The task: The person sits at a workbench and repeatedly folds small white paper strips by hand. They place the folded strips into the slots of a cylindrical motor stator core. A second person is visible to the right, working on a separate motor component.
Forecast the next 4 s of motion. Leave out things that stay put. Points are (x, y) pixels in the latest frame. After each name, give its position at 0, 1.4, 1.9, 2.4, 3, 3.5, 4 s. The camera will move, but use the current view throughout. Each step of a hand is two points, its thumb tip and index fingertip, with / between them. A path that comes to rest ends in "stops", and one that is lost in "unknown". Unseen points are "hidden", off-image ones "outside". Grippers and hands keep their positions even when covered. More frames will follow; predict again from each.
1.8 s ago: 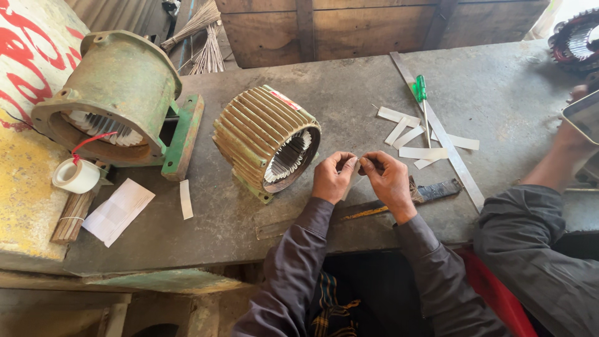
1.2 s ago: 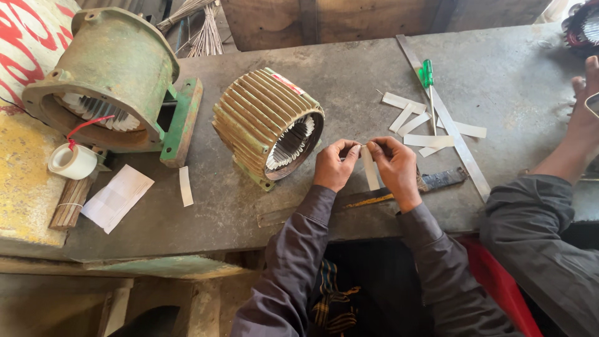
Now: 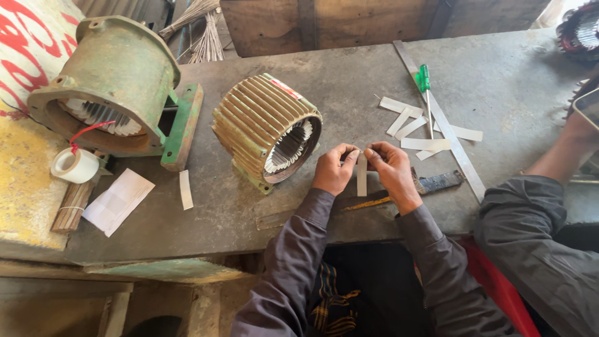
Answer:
white paper strip: (361, 174) (185, 186) (189, 189) stops
white paper strip: (410, 128) (409, 121) (340, 175) (357, 167) (351, 166) (354, 167) (357, 162)
white paper strip: (432, 150) (432, 150) (432, 150) (432, 150) (383, 155) (377, 152) (377, 152)
left hand: (356, 151)/(356, 150) (187, 186)/(176, 178) (339, 168)/(334, 155) (353, 151)/(351, 147) (348, 150)/(344, 148) (347, 156)/(344, 141) (350, 158)/(353, 155)
right hand: (367, 150)/(365, 149) (409, 125)/(403, 122) (341, 174)/(342, 169) (372, 150)/(377, 142) (368, 168)/(375, 153) (374, 148)/(354, 125) (390, 145)/(365, 118)

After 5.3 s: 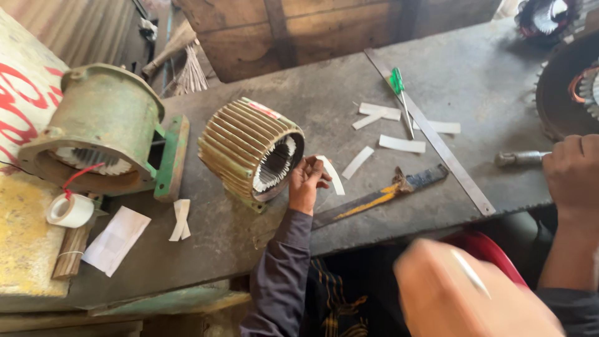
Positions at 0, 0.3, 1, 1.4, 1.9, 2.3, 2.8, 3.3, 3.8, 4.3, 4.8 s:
white paper strip: (332, 174) (337, 173) (343, 176) (343, 174) (338, 176) (341, 178) (335, 178) (340, 183) stops
left hand: (320, 162)/(322, 159) (325, 161)/(326, 157) (332, 162)/(333, 160) (330, 161)/(331, 158) (326, 163)/(328, 160) (328, 165)/(329, 162) (327, 164)/(326, 160) (335, 163)/(333, 162) stops
right hand: (552, 156)/(560, 162) (581, 200)/(588, 208) outside outside unknown

